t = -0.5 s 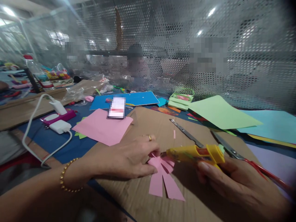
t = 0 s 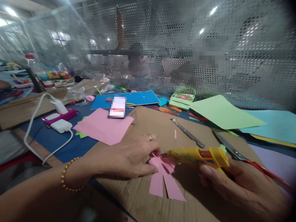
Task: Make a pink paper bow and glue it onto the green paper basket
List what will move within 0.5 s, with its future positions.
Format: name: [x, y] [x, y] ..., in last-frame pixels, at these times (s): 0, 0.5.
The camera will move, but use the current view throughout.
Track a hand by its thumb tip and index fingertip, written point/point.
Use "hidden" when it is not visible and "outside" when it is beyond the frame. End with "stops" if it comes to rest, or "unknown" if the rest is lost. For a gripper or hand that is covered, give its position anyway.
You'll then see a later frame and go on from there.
right hand: [199, 170]/[204, 184] [201, 175]/[210, 188]

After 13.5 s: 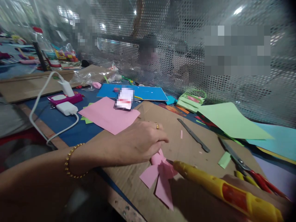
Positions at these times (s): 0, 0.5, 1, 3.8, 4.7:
yellow hot glue gun: hidden hidden [228, 169] [241, 180] outside
green paper basket: [189, 104] [189, 104] [189, 104] [193, 104] [238, 124]
left hand: [161, 142]/[166, 147] [162, 143]/[167, 147] [164, 148]/[170, 145] [196, 101]/[191, 100] [210, 131]/[218, 119]

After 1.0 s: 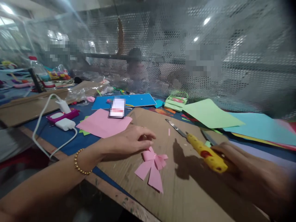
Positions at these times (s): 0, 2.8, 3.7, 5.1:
yellow hot glue gun: [207, 154] [215, 160] [264, 122] [264, 145]
green paper basket: [174, 105] [176, 105] [189, 117] [192, 129]
left hand: [152, 144]/[157, 141] [178, 101]/[175, 101] [178, 124]/[184, 115] [185, 137]/[191, 128]
right hand: [220, 165]/[210, 156] [218, 171]/[214, 170] [241, 120]/[230, 135] [235, 140]/[225, 150]

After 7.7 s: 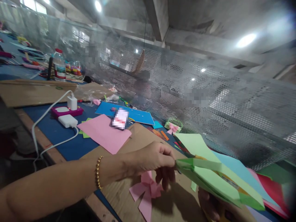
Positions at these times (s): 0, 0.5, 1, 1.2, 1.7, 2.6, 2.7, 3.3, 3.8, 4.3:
yellow hot glue gun: hidden [224, 191] [230, 191] [219, 185] [213, 183] [220, 187] [218, 190] [201, 192] stops
green paper basket: [217, 181] [212, 177] [197, 170] [187, 168] [180, 162] [174, 151] [175, 153] [178, 157] stops
left hand: [175, 170]/[176, 169] [173, 164]/[170, 164] [172, 165]/[169, 167] [168, 169]/[165, 171] [176, 172]/[177, 155] [168, 149]/[167, 148] [169, 150]/[169, 150] [174, 154]/[172, 153] stops

